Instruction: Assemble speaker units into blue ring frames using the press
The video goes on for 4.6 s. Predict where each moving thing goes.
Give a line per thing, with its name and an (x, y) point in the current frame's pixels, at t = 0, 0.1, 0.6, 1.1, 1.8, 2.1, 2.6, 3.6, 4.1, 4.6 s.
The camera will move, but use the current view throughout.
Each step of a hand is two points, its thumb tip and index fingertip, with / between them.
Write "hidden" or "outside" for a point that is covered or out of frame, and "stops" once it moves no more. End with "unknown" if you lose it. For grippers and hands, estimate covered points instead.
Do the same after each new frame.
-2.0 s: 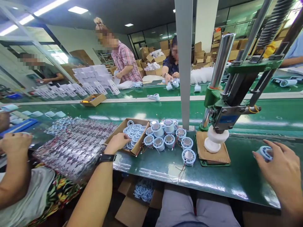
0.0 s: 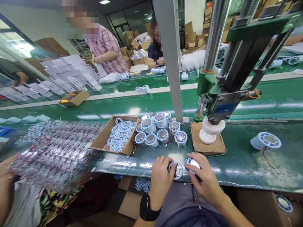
light blue spoked ring frame: (176, 170) (176, 171) (175, 177) (187, 183) (183, 186) (180, 197) hidden hidden hidden hidden
light blue spoked ring frame: hidden hidden hidden hidden hidden hidden hidden (150, 161) (182, 179) (181, 178)
left hand: (173, 163)/(174, 165) (173, 163)/(176, 163) (169, 167)/(169, 168) (186, 199)/(178, 168) (184, 209)/(182, 171) outside/(182, 182) (149, 183)/(146, 179) (141, 161)/(143, 162) (181, 198)/(169, 166) (185, 188)/(174, 165)
right hand: (192, 169)/(184, 167) (192, 169)/(184, 167) (196, 174)/(191, 161) (194, 185)/(185, 170) (191, 183)/(178, 169) (196, 176)/(184, 166) (200, 159)/(198, 153) (199, 175)/(194, 163) (185, 180)/(179, 166) (191, 173)/(181, 163)

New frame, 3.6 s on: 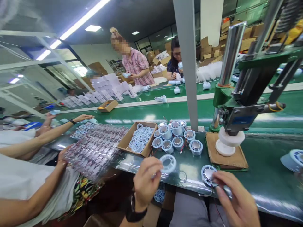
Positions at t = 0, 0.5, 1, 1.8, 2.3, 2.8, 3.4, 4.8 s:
blue wired speaker unit: (209, 175) (209, 175) (209, 175) (209, 177) (207, 179) (209, 178) (209, 179) (227, 146)
light blue spoked ring frame: (167, 165) (198, 186) (196, 185) (196, 182) (208, 175) (209, 175) (210, 177) hidden
left hand: (159, 163)/(161, 165) (196, 206)/(184, 172) (200, 198)/(189, 173) (199, 192)/(189, 170) (209, 185)/(206, 166) (208, 185)/(205, 166) (208, 184)/(203, 166) (239, 155)/(228, 133)
right hand: (216, 186)/(210, 172) (200, 188)/(194, 174) (206, 182)/(196, 171) (210, 182)/(211, 165) (215, 189)/(212, 164) (214, 186)/(221, 161) (217, 189)/(209, 163) unknown

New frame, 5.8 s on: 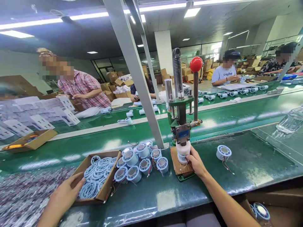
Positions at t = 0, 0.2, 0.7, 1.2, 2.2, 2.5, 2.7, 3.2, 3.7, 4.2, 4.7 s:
blue wired speaker unit: (184, 156) (182, 157) (182, 156) (205, 149) (216, 148) stops
blue wired speaker unit: (162, 165) (162, 165) (162, 165) (162, 165) (171, 185) (170, 184) (170, 181) (170, 181) (170, 181) (171, 184) (172, 184)
light blue spoked ring frame: hidden hidden hidden (206, 148) (217, 146) stops
light blue spoked ring frame: hidden hidden hidden hidden (156, 197) (151, 194) (152, 199) (163, 202) (161, 207) (161, 203) (162, 197)
left hand: (81, 176)/(83, 178) (84, 177)/(87, 178) (96, 170)/(94, 166) (104, 159)/(100, 157) (149, 214)/(156, 200) (152, 200)/(150, 201) (159, 210)/(146, 191) (168, 226)/(162, 184) (169, 224)/(158, 193) (172, 214)/(158, 192) (170, 207)/(159, 189)
right hand: (185, 154)/(180, 144) (183, 152)/(179, 146) (180, 153)/(184, 144) (199, 150)/(199, 142) (176, 193)/(163, 189) (177, 193)/(168, 190) (177, 194)/(171, 177) (166, 191)/(169, 170) (178, 178)/(175, 159) (171, 191)/(168, 173) (174, 193)/(171, 173)

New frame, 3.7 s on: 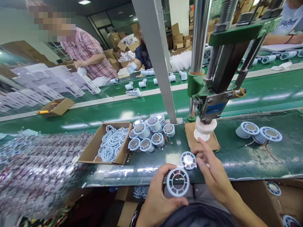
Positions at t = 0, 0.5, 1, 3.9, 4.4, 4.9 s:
blue wired speaker unit: (188, 161) (188, 161) (189, 161) (203, 133) stops
blue wired speaker unit: (147, 146) (147, 146) (147, 146) (147, 146) (146, 146) (168, 152)
light blue spoked ring frame: (178, 182) (178, 177) (179, 171) hidden hidden hidden
left hand: (188, 200)/(174, 168) (190, 191)/(174, 166) (189, 185)/(175, 163) (208, 140)/(202, 125) (146, 152)/(147, 143) (168, 156)/(166, 147)
right hand: (198, 159)/(195, 139) (187, 166)/(185, 151) (190, 168)/(188, 151) outside/(268, 3) unknown

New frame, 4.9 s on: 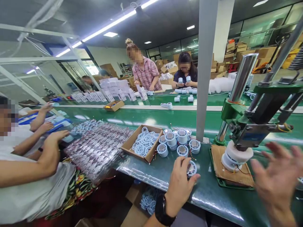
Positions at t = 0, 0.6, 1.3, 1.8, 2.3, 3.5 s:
blue wired speaker unit: (232, 161) (259, 165) (274, 173) stops
blue wired speaker unit: (190, 168) (194, 167) (205, 186) (214, 195) (209, 193) (208, 196)
light blue spoked ring frame: hidden (260, 163) (277, 170) stops
light blue spoked ring frame: hidden hidden (167, 166) (196, 182) (203, 186) (209, 191)
left hand: (191, 172)/(190, 162) (142, 147)/(139, 146) (161, 167)/(163, 166) (191, 190)/(197, 179) (202, 190)/(195, 169) (213, 200)/(197, 171)

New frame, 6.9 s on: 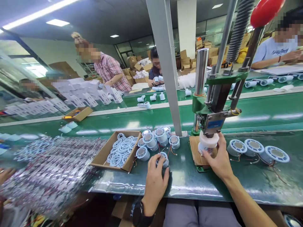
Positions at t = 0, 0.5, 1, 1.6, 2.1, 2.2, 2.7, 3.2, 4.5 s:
blue wired speaker unit: (207, 148) (233, 164) (245, 158) stops
blue wired speaker unit: (162, 160) (162, 164) (161, 153) stops
blue wired speaker unit: (143, 153) (143, 153) (143, 153) (143, 153) (143, 153) (143, 153) (141, 165) (171, 182) (196, 180)
light blue spoked ring frame: hidden (234, 163) (247, 156) stops
light blue spoked ring frame: hidden hidden hidden hidden hidden hidden hidden (120, 156) (180, 183)
left hand: (164, 167)/(166, 161) (163, 165)/(166, 163) (159, 156)/(166, 151) (131, 158)/(135, 153) (121, 153)/(120, 150) (123, 154)/(122, 151) (128, 154)/(126, 152) (122, 153)/(123, 153) (178, 190)/(169, 165)
right hand: (204, 149)/(219, 132) (224, 164)/(226, 154) (220, 165)/(215, 152) (173, 141)/(167, 132) (161, 140)/(156, 132) (156, 148)/(150, 144) (144, 173)/(137, 165) (169, 185)/(166, 175) (194, 185)/(194, 169)

